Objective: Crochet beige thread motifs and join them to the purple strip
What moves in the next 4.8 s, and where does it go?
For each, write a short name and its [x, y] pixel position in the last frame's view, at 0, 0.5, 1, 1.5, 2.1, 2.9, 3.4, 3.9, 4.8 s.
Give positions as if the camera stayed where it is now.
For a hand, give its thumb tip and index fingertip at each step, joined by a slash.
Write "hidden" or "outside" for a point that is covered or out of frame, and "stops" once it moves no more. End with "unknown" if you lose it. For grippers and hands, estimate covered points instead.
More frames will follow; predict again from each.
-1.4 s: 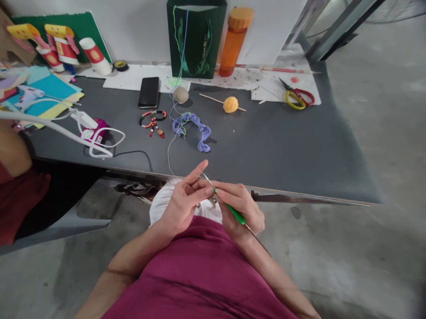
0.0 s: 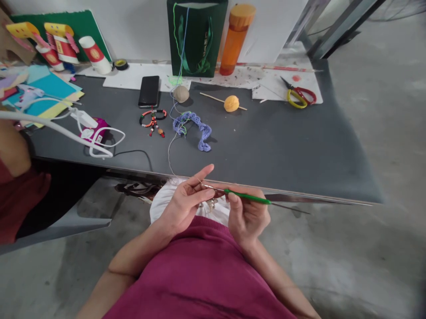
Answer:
green-handled crochet hook: [250, 198] [255, 183] [245, 188] [236, 210] [257, 184] [244, 191] [245, 200] [257, 191] [242, 184]
left hand: [215, 192]/[212, 167] [216, 197]/[221, 178] [219, 197]/[220, 172] [216, 191]/[211, 164] [215, 193]/[215, 172] [217, 189]/[211, 167] [216, 190]/[211, 167] [213, 191]/[212, 170] [220, 195]/[210, 159]
right hand: [229, 193]/[224, 188] [244, 184]/[238, 186] [231, 188]/[227, 188] [217, 197]/[215, 194] [245, 183]/[239, 185] [221, 189]/[223, 185] [219, 191]/[223, 190] [236, 189]/[237, 190] [226, 185]/[225, 186]

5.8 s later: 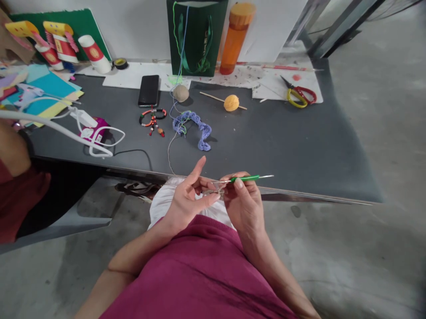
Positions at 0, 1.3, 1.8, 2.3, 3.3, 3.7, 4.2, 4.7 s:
green-handled crochet hook: [245, 179] [238, 218] [240, 216] [258, 185] [255, 191] [255, 184] [243, 192] [243, 195]
beige crochet motif: [214, 191] [211, 191] [214, 197] [216, 199] [216, 196] [214, 202] stops
left hand: [222, 196]/[207, 156] [217, 189]/[203, 158] [214, 193]/[212, 166] [214, 195]/[212, 165] [213, 192]/[212, 165] [213, 195]/[216, 171] [216, 193]/[213, 167] [215, 193]/[211, 165]
right hand: [233, 179]/[231, 179] [223, 200]/[211, 202] [219, 200]/[216, 195] [241, 186]/[237, 186] [235, 189]/[234, 188] [242, 185]/[239, 186] [225, 191]/[223, 190] [225, 192]/[224, 191]

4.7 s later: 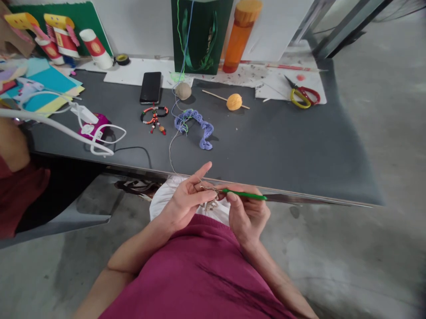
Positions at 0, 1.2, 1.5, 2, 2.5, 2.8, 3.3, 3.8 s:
green-handled crochet hook: [245, 195] [244, 181] [236, 184] [233, 183] [215, 165] [217, 167] [219, 169] [216, 167]
beige crochet motif: [212, 201] [216, 192] [217, 191] [215, 189] [208, 185] stops
left hand: [217, 193]/[212, 164] [223, 199]/[216, 165] [221, 196]/[213, 164] [216, 183]/[212, 159] [199, 172]/[186, 148] [200, 174]/[187, 150] [205, 175]/[193, 153] [203, 172]/[200, 155]
right hand: [227, 192]/[226, 190] [234, 181]/[229, 182] [223, 182]/[219, 182] [220, 183]/[216, 183] [213, 189]/[218, 176] [218, 185]/[213, 184] [208, 186]/[211, 187] [211, 182]/[211, 188]

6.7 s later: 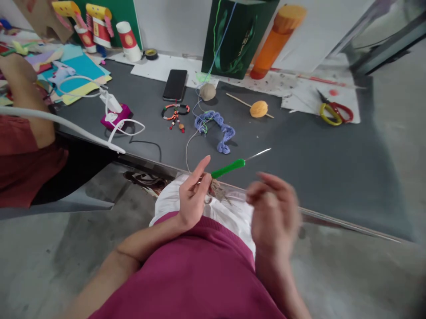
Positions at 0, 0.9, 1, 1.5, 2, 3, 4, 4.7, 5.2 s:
green-handled crochet hook: [228, 168] [252, 181] [251, 181] [250, 181] [248, 188] [250, 181] [251, 179] [252, 189] [251, 190]
beige crochet motif: [217, 189] [230, 190] [231, 190] [230, 191] [228, 192] [231, 192] [232, 193] [230, 196] [233, 196]
left hand: [210, 175]/[208, 158] [231, 192]/[221, 157] [232, 190]/[221, 157] [228, 184]/[220, 161] [228, 184]/[217, 159] [230, 189]/[222, 162] [232, 198]/[229, 167] [230, 187]/[219, 157] [235, 193]/[224, 158]
right hand: [242, 186]/[235, 173] [236, 179]/[237, 178] [236, 179]/[236, 178] [235, 181]/[233, 178] [229, 184]/[230, 182] [235, 180]/[232, 178] [235, 180]/[233, 176] [232, 185]/[233, 184] [235, 187]/[240, 186]

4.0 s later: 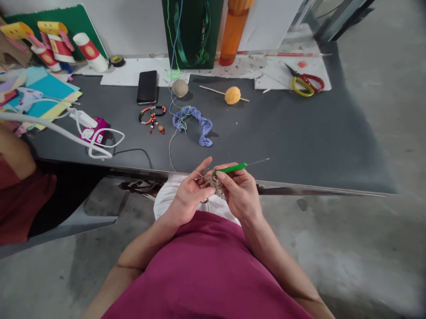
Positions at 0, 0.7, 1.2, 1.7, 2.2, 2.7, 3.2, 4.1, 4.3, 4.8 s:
green-handled crochet hook: [232, 168] [233, 179] [232, 180] [234, 174] [240, 167] [249, 162] [258, 169] [233, 202] [240, 193] [252, 172]
beige crochet motif: [217, 185] [215, 189] [218, 188] [215, 182] [222, 178] [225, 179] [220, 182] [211, 183] [214, 190] [218, 191]
left hand: [218, 190]/[212, 160] [213, 180]/[200, 153] [218, 185]/[205, 153] [221, 184]/[204, 149] [214, 177]/[206, 151] [210, 176]/[204, 152] [206, 174]/[197, 146] [213, 177]/[195, 144] [213, 179]/[205, 150] [211, 182]/[208, 157]
right hand: [216, 172]/[215, 169] [214, 178]/[215, 177] [216, 180]/[222, 178] [219, 176]/[221, 173] [225, 170]/[229, 167] [234, 166]/[236, 164] [234, 172]/[235, 171] [218, 186]/[208, 181] [220, 186]/[215, 181] [236, 174]/[233, 174]

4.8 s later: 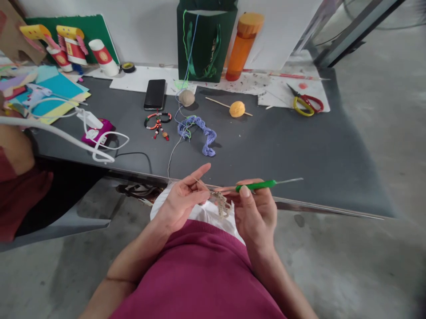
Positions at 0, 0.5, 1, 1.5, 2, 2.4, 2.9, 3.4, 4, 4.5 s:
green-handled crochet hook: [256, 186] [246, 201] [244, 202] [242, 197] [263, 193] [245, 192] [238, 222] [255, 206] [255, 193] [260, 199]
beige crochet motif: [220, 203] [216, 203] [216, 201] [219, 201] [215, 199] [221, 209] [216, 208] [220, 209] [213, 223] [215, 222]
left hand: [214, 193]/[212, 168] [215, 191]/[208, 165] [219, 196]/[208, 166] [220, 199]/[208, 165] [219, 200]/[214, 172] [221, 204]/[213, 170] [217, 196]/[208, 169] [217, 198]/[209, 170] [214, 205]/[217, 183] [213, 206]/[213, 181]
right hand: [240, 187]/[237, 187] [223, 198]/[224, 195] [223, 198]/[229, 195] [227, 198]/[232, 196] [247, 194]/[245, 195] [232, 194]/[228, 194] [215, 206]/[217, 204] [232, 200]/[233, 198] [242, 196]/[239, 198] [243, 198]/[241, 200]

